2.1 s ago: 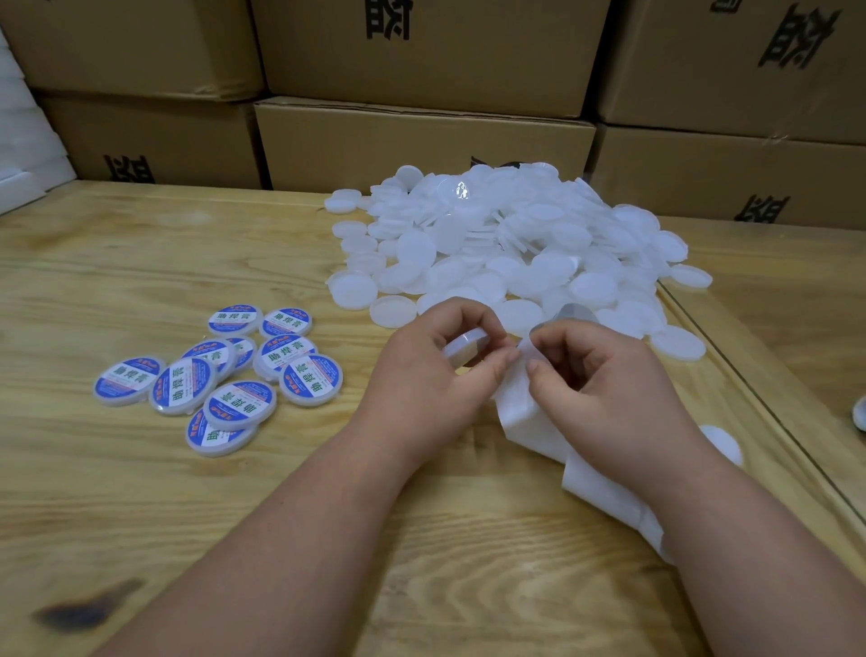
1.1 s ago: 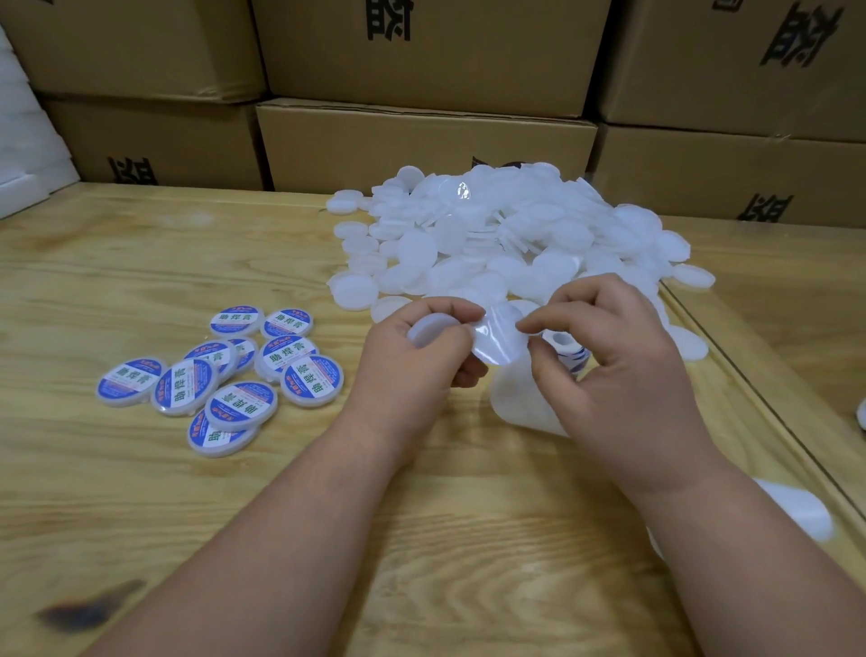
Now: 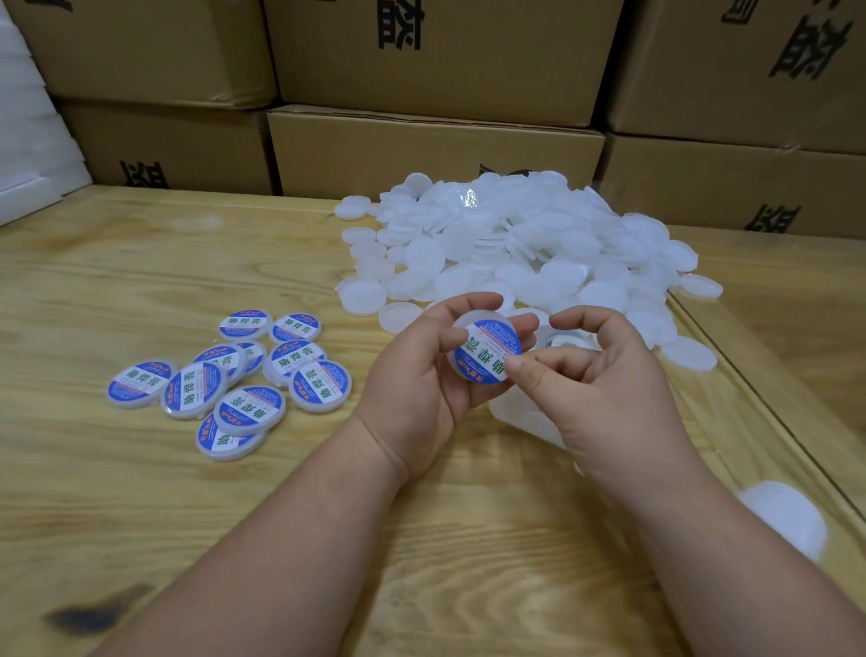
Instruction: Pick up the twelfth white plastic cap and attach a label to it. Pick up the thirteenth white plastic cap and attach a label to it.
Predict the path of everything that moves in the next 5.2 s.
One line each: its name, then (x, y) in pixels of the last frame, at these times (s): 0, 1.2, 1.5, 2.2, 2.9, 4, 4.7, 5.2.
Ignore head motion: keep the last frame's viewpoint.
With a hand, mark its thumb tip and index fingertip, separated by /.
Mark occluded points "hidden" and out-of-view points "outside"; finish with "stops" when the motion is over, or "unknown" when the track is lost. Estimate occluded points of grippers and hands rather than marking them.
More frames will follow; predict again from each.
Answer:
white plastic cap: (482, 344) (466, 338) (428, 328) (325, 325) (355, 351) stops
white plastic cap: (401, 317) (401, 317) (401, 317) (401, 317) (401, 317) hidden (451, 316) (430, 321)
roll of labels with white backing strip: (568, 355) (568, 355) (568, 355) (563, 359) (558, 367) (576, 374) (567, 370) (567, 370)
round blue label: (487, 351) (467, 338) (428, 329) (324, 325) hidden hidden hidden hidden
left hand: (469, 343)/(503, 310) (493, 358)/(481, 307) (469, 313)/(443, 296) (340, 296)/(341, 304) (497, 346)/(479, 336) (437, 357)/(443, 306) (454, 320)/(462, 283) (397, 281)/(420, 288)
right hand: (504, 355)/(547, 323) (512, 346)/(535, 328) (535, 346)/(541, 341) (500, 417)/(524, 374) (525, 411)/(538, 376) (589, 363)/(573, 360) (576, 357)/(570, 372) (574, 355)/(570, 376)

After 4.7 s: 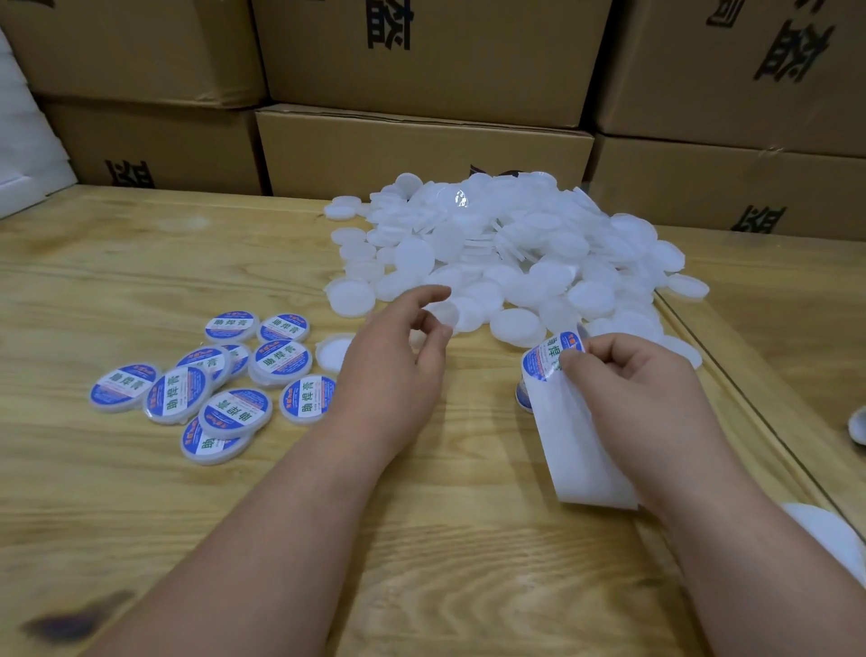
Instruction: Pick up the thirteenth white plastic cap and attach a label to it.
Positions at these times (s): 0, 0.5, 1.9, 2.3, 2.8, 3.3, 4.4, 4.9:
white plastic cap: (437, 317) (416, 322) (463, 356) (409, 330) (447, 345) (435, 353) (488, 350) (488, 351)
roll of labels with white backing strip: (552, 371) (552, 371) (538, 360) (540, 372) (535, 379) stops
round blue label: (552, 355) (550, 357) hidden (471, 313) (511, 345) (535, 313) (494, 351) (492, 352)
left hand: (442, 321)/(449, 284) (384, 282)/(407, 290) (497, 351)/(500, 334) (448, 320)/(456, 297) (482, 352)/(502, 332) (419, 317)/(474, 307) (485, 341)/(503, 309) (482, 354)/(503, 313)
right hand: (562, 357)/(556, 373) (560, 355)/(555, 376) (543, 384)/(520, 362) (554, 362)/(556, 326) (546, 358)/(524, 337) (549, 339)/(551, 334) (520, 353)/(552, 320) (518, 354)/(553, 323)

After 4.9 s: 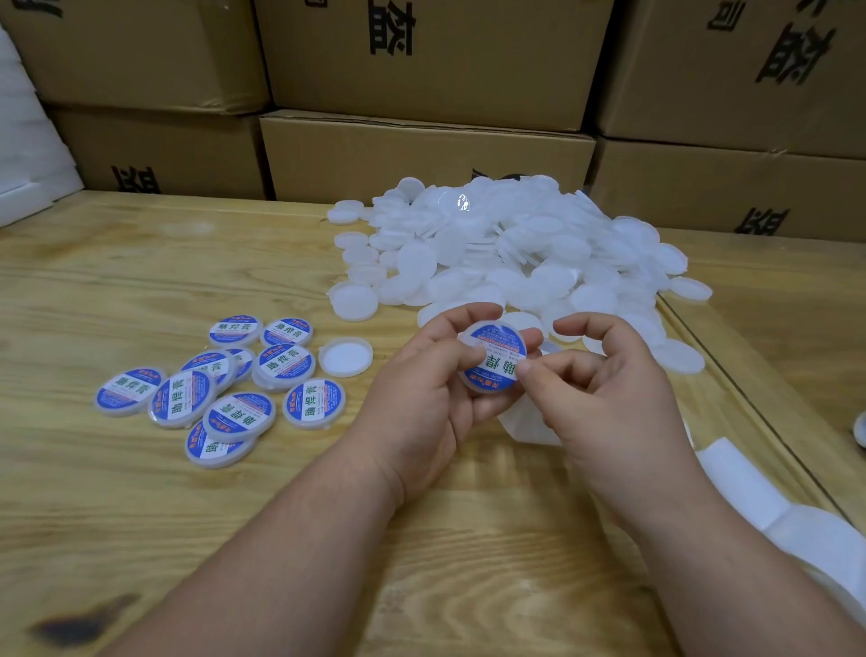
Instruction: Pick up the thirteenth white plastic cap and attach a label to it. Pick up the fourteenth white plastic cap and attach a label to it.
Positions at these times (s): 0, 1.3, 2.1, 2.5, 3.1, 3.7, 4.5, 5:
white plastic cap: (490, 355) (298, 336) (297, 359) stops
white plastic cap: hidden hidden hidden hidden hidden (406, 363) (463, 360) (463, 362)
roll of labels with white backing strip: (533, 404) (529, 370) (539, 360) (533, 345) (517, 352) (524, 352) (520, 342) (525, 341)
round blue label: (494, 356) (298, 335) (297, 356) stops
left hand: (483, 358)/(505, 318) (320, 323)/(311, 311) (514, 390)/(528, 353) (517, 364)/(528, 330) (473, 346)/(460, 302) (436, 335)/(430, 342) (514, 378)/(492, 351) (521, 364)/(508, 347)
right hand: (520, 358)/(554, 327) (493, 393)/(532, 395) (571, 417)/(563, 410) (694, 466)/(677, 470) (523, 310)/(519, 308) (510, 361)/(524, 359) (519, 373)/(505, 384) (522, 353)/(500, 364)

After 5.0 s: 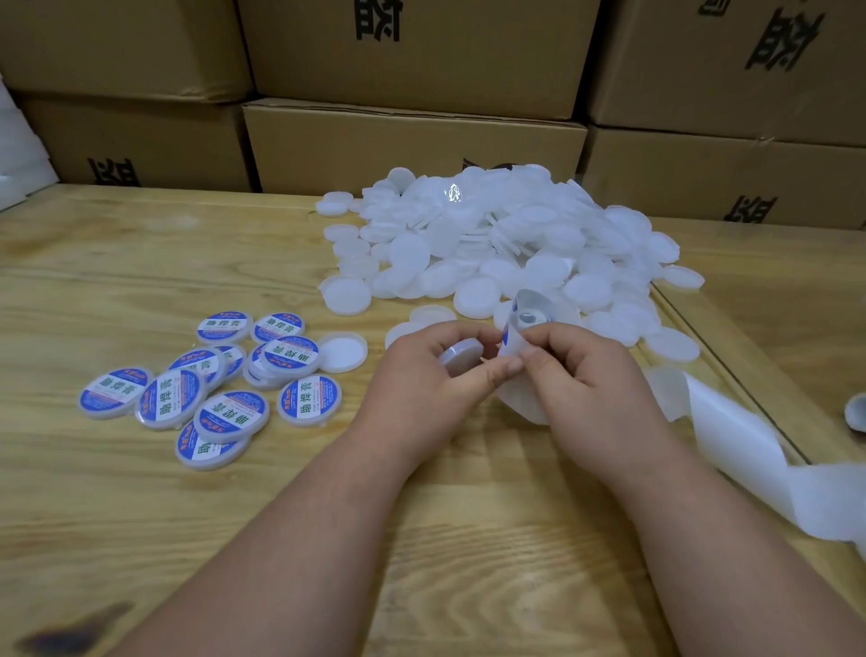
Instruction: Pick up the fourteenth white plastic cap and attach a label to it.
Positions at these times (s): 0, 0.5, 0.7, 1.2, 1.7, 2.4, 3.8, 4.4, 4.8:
white plastic cap: (461, 355) (446, 349) (413, 330) (432, 337) (451, 361) (471, 343) (458, 343) (411, 325) (371, 299)
round blue label: (509, 339) (498, 339) (473, 319) (494, 340) (525, 321) (473, 352) (460, 343) (412, 325) (371, 297)
left hand: (521, 355)/(507, 338) (489, 333)/(491, 339) (455, 312)/(456, 301) (474, 334)/(482, 309) (448, 309)/(480, 312) (457, 332)/(485, 306) (480, 360)/(470, 307) (383, 283)/(417, 290) (383, 285)/(374, 264)
right hand: (521, 344)/(499, 356) (550, 361)/(517, 356) (580, 347)/(561, 341) (527, 354)/(506, 343) (528, 340)/(520, 331) (503, 350)/(529, 321) (520, 342)/(527, 325) (569, 324)/(562, 321) (565, 325)/(558, 320)

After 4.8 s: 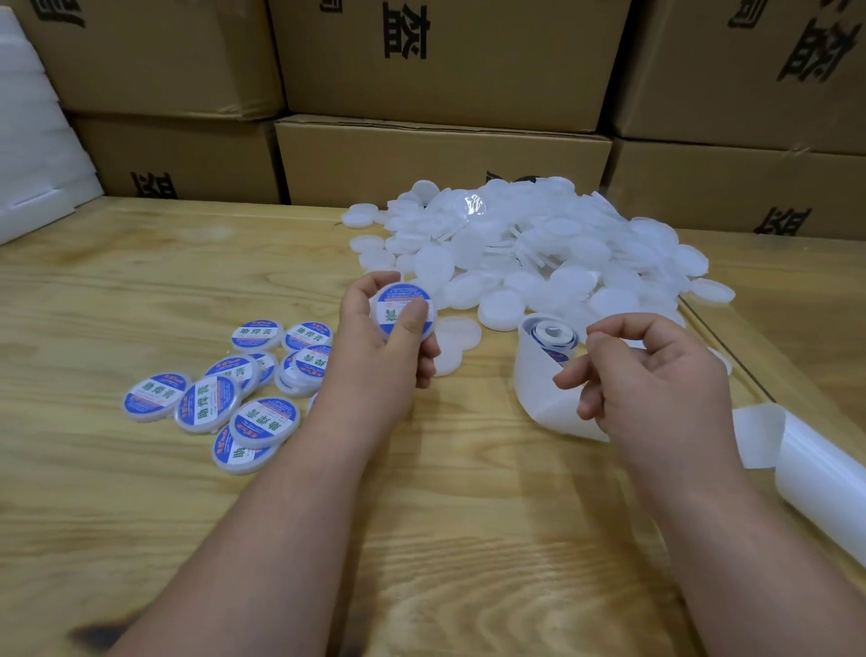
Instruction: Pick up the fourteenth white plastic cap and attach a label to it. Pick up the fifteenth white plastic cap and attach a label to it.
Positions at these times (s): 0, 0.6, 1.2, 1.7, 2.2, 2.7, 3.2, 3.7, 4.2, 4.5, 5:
white plastic cap: (371, 361) (371, 361) (371, 361) (357, 356) (339, 350) (372, 350) stops
white plastic cap: (402, 312) (337, 307) (297, 346) (269, 374) stops
white plastic cap: (441, 354) (441, 354) (441, 354) (441, 354) (441, 354) (447, 358) (484, 344) (488, 377) (485, 375) (464, 360) (459, 353)
round blue label: (402, 310) (340, 307) (301, 344) (269, 373) stops
round blue label: hidden hidden hidden hidden hidden hidden hidden (540, 378) (521, 371) (509, 367) (521, 346)
left hand: (412, 298)/(404, 277) (338, 310)/(352, 299) (345, 340)/(363, 291) (370, 358)/(391, 302) (298, 319)/(314, 275) (455, 363)/(448, 316) (498, 346)/(513, 323) (533, 390)/(530, 359) (534, 380)/(528, 349) (496, 359)/(507, 337) (497, 353)/(511, 334)
right hand: (595, 341)/(587, 335) (593, 340)/(585, 338) (594, 339)/(585, 336) (595, 339)/(587, 338) (606, 336)/(598, 336) (552, 383)/(552, 364) (564, 380)/(576, 401) (539, 397)/(535, 399) (535, 391)/(517, 395) (567, 387)/(548, 382) (555, 364)/(540, 337)

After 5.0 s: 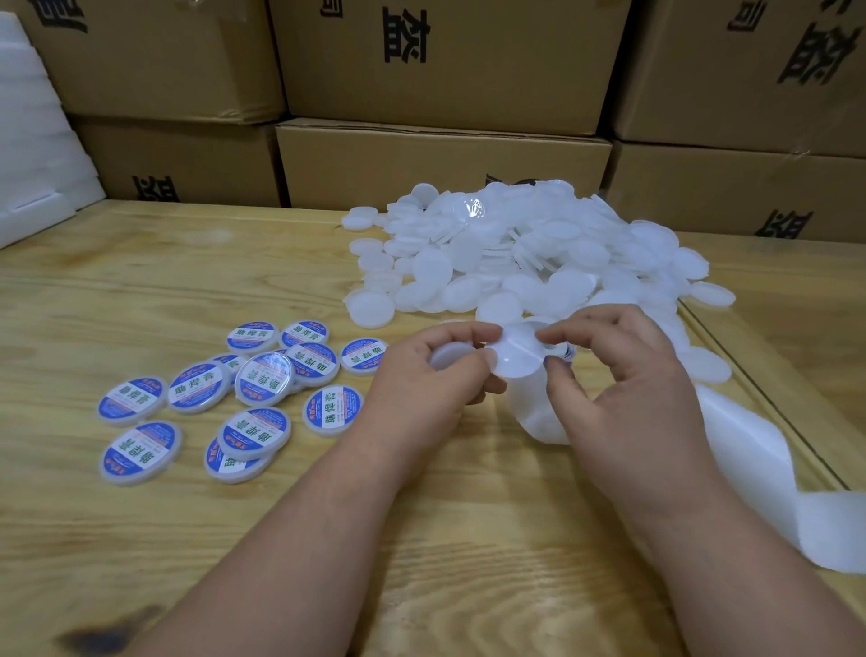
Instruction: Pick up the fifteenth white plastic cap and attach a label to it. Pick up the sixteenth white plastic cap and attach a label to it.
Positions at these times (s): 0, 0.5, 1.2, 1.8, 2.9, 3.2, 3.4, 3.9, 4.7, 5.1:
white plastic cap: (453, 356) (477, 369) (495, 363) (495, 364) (455, 364) (372, 346) (328, 353) (323, 370) stops
round blue label: (516, 350) (534, 330) (498, 365) (497, 365) (457, 364) (373, 346) (328, 351) (323, 369) stops
left hand: (492, 357)/(505, 338) (452, 346)/(486, 325) (479, 348)/(509, 318) (479, 360)/(508, 323) (439, 312)/(463, 324) (385, 298)/(376, 294) (351, 314)/(343, 329) (463, 381)/(477, 325) (473, 347)/(460, 368) (471, 343)/(486, 343)
right hand: (551, 368)/(535, 340) (558, 337)/(559, 339) (523, 362)/(552, 326) (525, 362)/(541, 336) (596, 339)/(578, 341) (591, 338)/(578, 341) (589, 341)/(574, 345) (586, 341)/(573, 348) (539, 388)/(538, 373) (552, 408)/(561, 410)

